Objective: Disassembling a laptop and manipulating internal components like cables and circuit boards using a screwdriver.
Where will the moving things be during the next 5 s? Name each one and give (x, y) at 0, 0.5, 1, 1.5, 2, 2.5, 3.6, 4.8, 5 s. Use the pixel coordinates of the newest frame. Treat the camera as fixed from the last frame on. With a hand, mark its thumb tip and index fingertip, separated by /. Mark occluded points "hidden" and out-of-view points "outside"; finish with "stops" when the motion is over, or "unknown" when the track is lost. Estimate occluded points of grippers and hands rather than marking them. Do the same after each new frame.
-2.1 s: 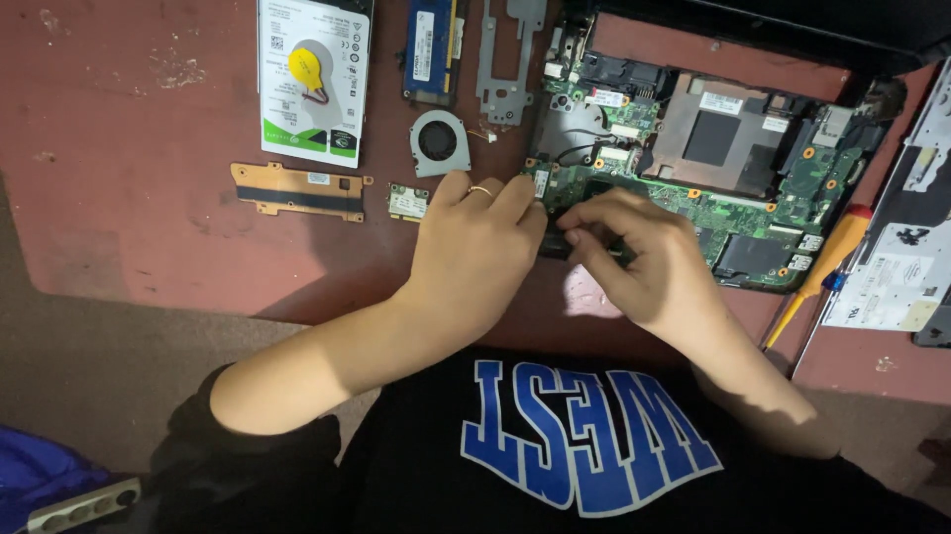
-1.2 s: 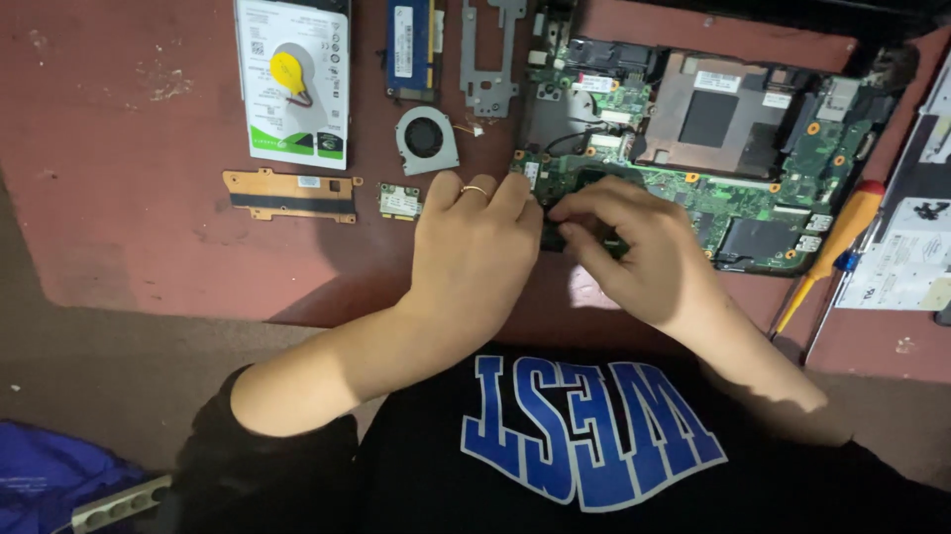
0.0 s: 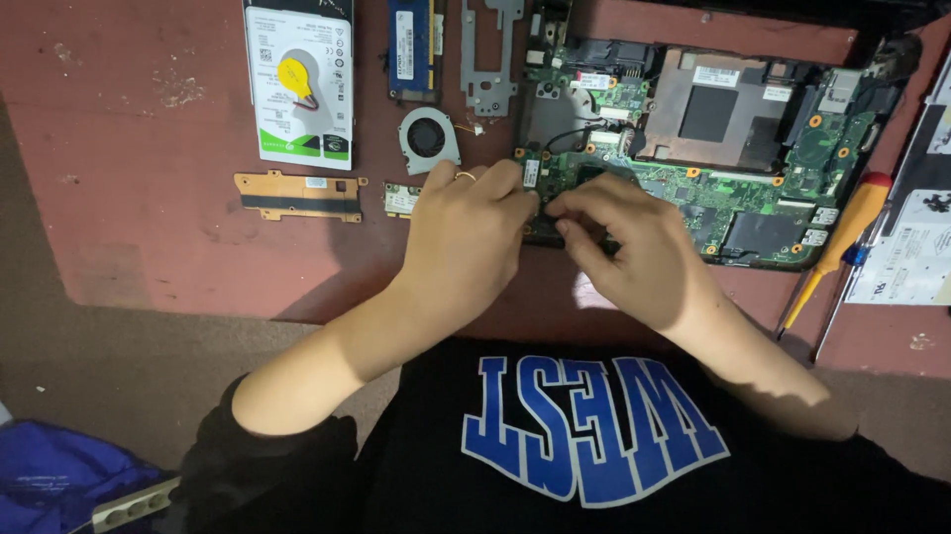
left hand: (525, 201)/(525, 210) (530, 197)/(531, 204) (501, 219)/(515, 184) (505, 216)/(515, 187) (513, 203)/(516, 200) (518, 209)/(521, 199) (512, 222)/(519, 199) (517, 218)/(519, 212) (520, 211)/(518, 208)
right hand: (561, 226)/(552, 210) (546, 237)/(544, 218) (537, 244)/(533, 213) (544, 235)/(529, 212) (545, 236)/(527, 212) (556, 235)/(537, 210) (550, 239)/(527, 210) stops

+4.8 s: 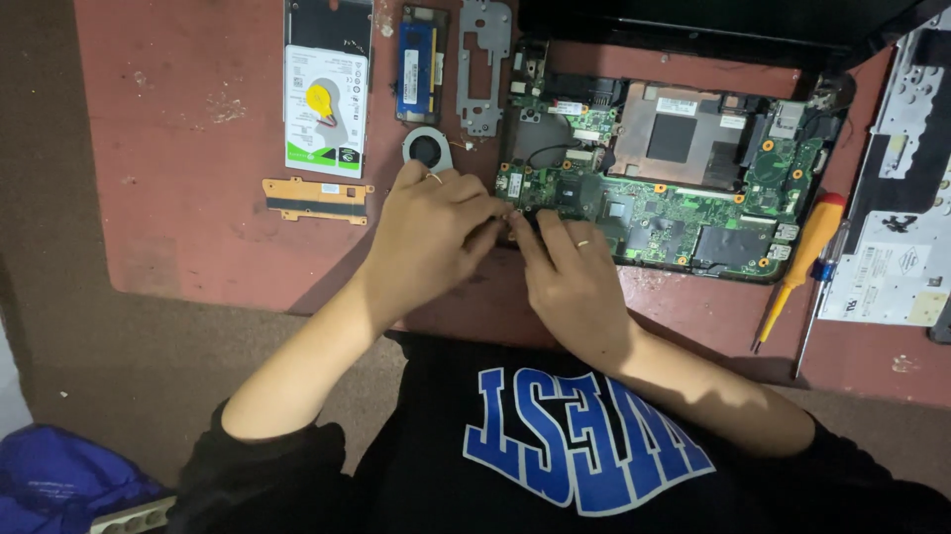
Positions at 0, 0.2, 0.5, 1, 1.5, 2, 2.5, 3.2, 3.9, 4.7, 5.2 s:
copper heatsink plate with black strip: (316, 200) (316, 200) (316, 200) (316, 200) (316, 200) (316, 200) (316, 200) (316, 200) (309, 199) (553, 221) (614, 189)
left hand: (499, 221)/(500, 215) (503, 215)/(500, 212) (500, 215)/(501, 210) (500, 221)/(500, 206) (491, 227)/(499, 208) (493, 226)/(493, 222) (489, 230)/(501, 221) (305, 230)/(294, 195) (260, 212)/(255, 177) (503, 217)/(508, 206) (565, 172)/(566, 155)
right hand: (532, 241)/(516, 217) (531, 244)/(515, 218) (530, 244)/(512, 219) (546, 243)/(520, 215) (535, 246)/(510, 220) (549, 257)/(521, 222) (530, 245)/(513, 222) (632, 232)/(601, 214) (681, 205)/(651, 182) (640, 261)/(683, 222) (639, 229)/(661, 175)

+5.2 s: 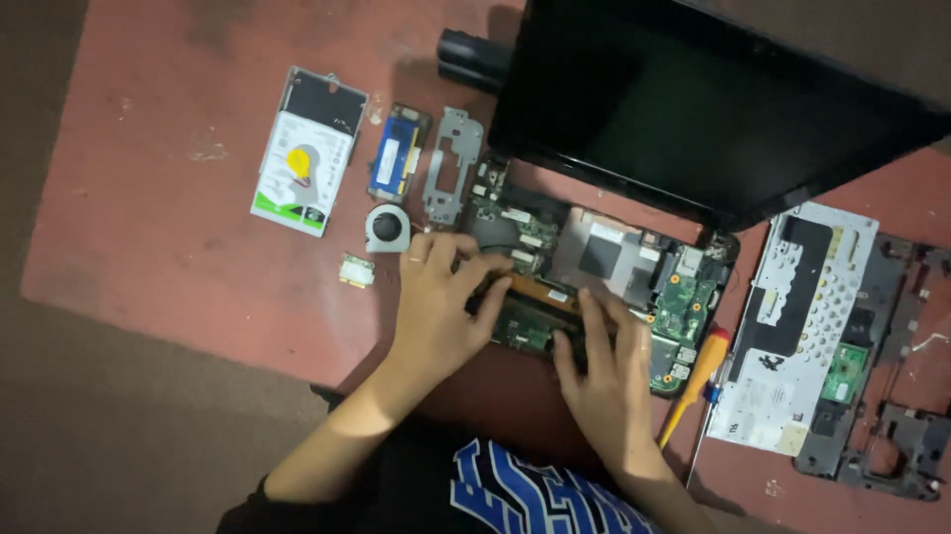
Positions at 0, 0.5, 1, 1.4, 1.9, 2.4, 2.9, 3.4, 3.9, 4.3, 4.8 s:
copper heatsink plate with black strip: (544, 295) (530, 291) (521, 291) (522, 294) (519, 292) (530, 294) (527, 292) (531, 298) stops
left hand: (504, 274)/(506, 260) (467, 310)/(475, 281) (476, 329)/(485, 317) (488, 331)/(491, 301) (475, 327)/(479, 297) (371, 280)/(366, 265) (368, 282)/(364, 266) (379, 279)/(386, 281) (429, 287)/(434, 289) (586, 328)/(593, 328) (595, 351)/(583, 338)
right hand: (561, 333)/(583, 292) (565, 332)/(576, 295) (552, 331)/(565, 291) (548, 329)/(560, 295) (553, 324)/(566, 291) (554, 321)/(572, 292) (555, 319)/(570, 288) (698, 368)/(719, 347) (687, 369)/(738, 338) (671, 371)/(709, 343) (705, 388)/(717, 358)

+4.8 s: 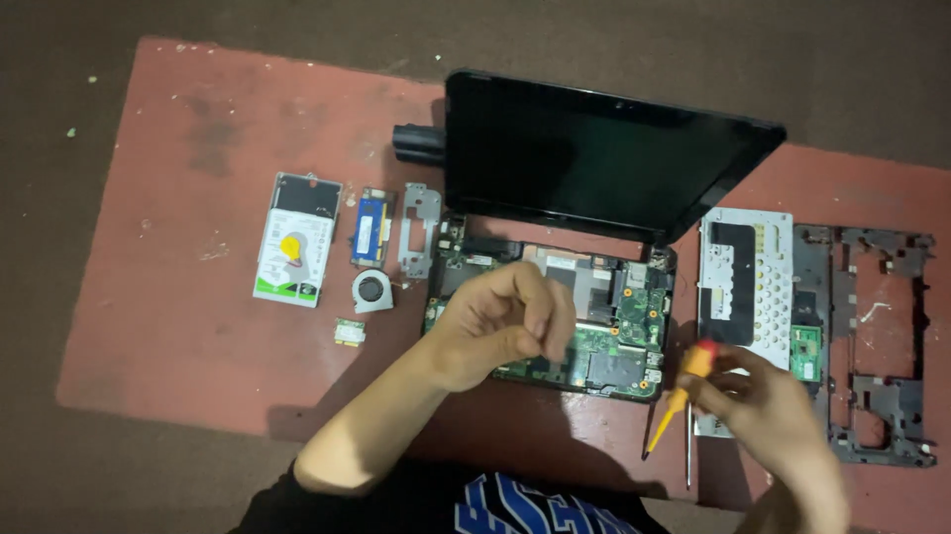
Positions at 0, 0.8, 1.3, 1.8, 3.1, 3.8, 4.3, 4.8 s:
yellow screwdriver with red cap: (682, 392) (712, 432) (693, 450) (686, 450) (683, 458) (661, 385) (543, 311) (511, 311)
left hand: (541, 343)/(534, 336) (513, 379)/(478, 349) (514, 378)/(485, 328) (492, 331)/(491, 333) (462, 361)/(481, 364) (495, 355)/(482, 328) (496, 365)/(488, 332) (492, 358)/(489, 333)
right hand: (685, 384)/(694, 356) (748, 455)/(821, 436) (712, 483)/(813, 476) (701, 484)/(824, 485) (702, 440)/(705, 441) (658, 394)/(737, 373) (556, 331)/(584, 304) (524, 339)/(539, 303)

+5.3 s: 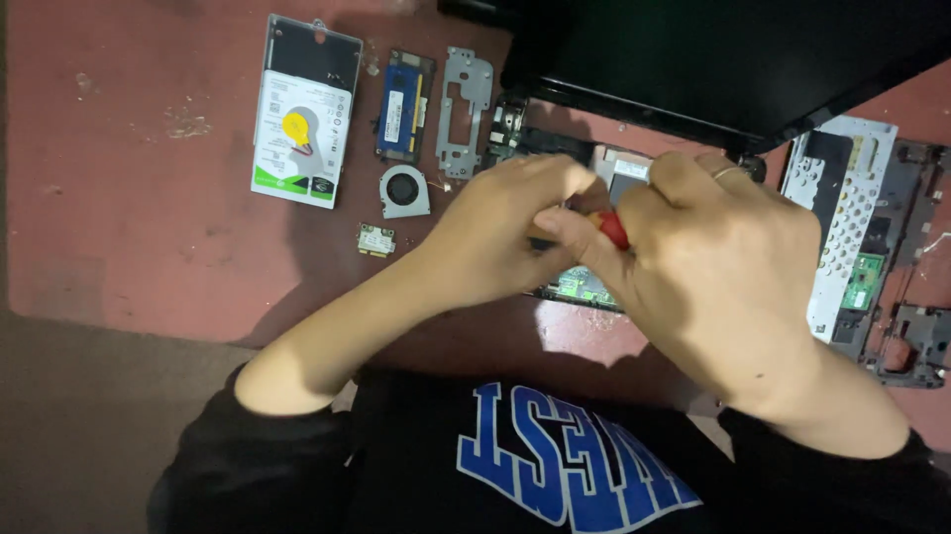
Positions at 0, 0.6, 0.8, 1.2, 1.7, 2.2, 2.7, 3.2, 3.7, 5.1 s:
yellow screwdriver with red cap: (600, 227) (603, 224) (606, 226) (600, 229) (611, 233) (578, 241) (617, 231) (720, 260) (708, 314) (709, 297)
left hand: (591, 238)/(579, 219) (595, 255)/(613, 186) (605, 255)/(613, 226) (590, 275)/(639, 182) (600, 252)/(612, 240) (452, 248)/(447, 186) (408, 247)/(407, 251) (426, 245)/(429, 241) (537, 240)/(550, 252) (554, 232)/(572, 223)
right hand: (539, 227)/(647, 228) (550, 213)/(632, 215) (584, 289)/(592, 162) (643, 262)/(607, 194) (595, 219)/(693, 268) (571, 253)/(583, 217) (607, 212)/(660, 203) (761, 254)/(796, 250) (721, 302)/(816, 335) (722, 296)/(806, 322)

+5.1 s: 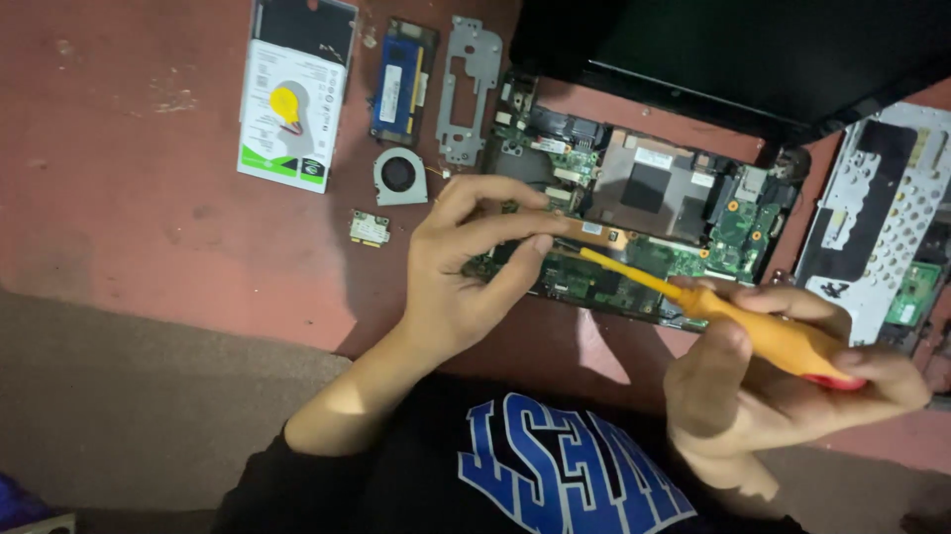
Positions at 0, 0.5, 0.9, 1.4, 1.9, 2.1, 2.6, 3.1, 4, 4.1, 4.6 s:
yellow screwdriver with red cap: (721, 316) (741, 320) (711, 309) (675, 307) (679, 302) (679, 305) (661, 301) (663, 298) (705, 314) (737, 316) (770, 318)
left hand: (544, 232)/(565, 223) (556, 277)/(583, 256) (561, 278)/(576, 259) (549, 279)/(610, 237) (654, 295)/(678, 287) (631, 275)/(691, 281) (648, 301)/(655, 302) (647, 353)/(679, 298) (415, 241)/(414, 198) (355, 241)/(348, 203) (353, 255)/(343, 238)
right hand: (735, 316)/(836, 356) (741, 296)/(817, 351) (711, 292)/(774, 342) (672, 352)/(717, 298) (731, 358)/(692, 277) (683, 341)/(750, 313) (739, 364)/(675, 297) (674, 272)/(751, 335) (687, 318)/(764, 306) (723, 318)/(818, 316) (801, 306)/(777, 315)

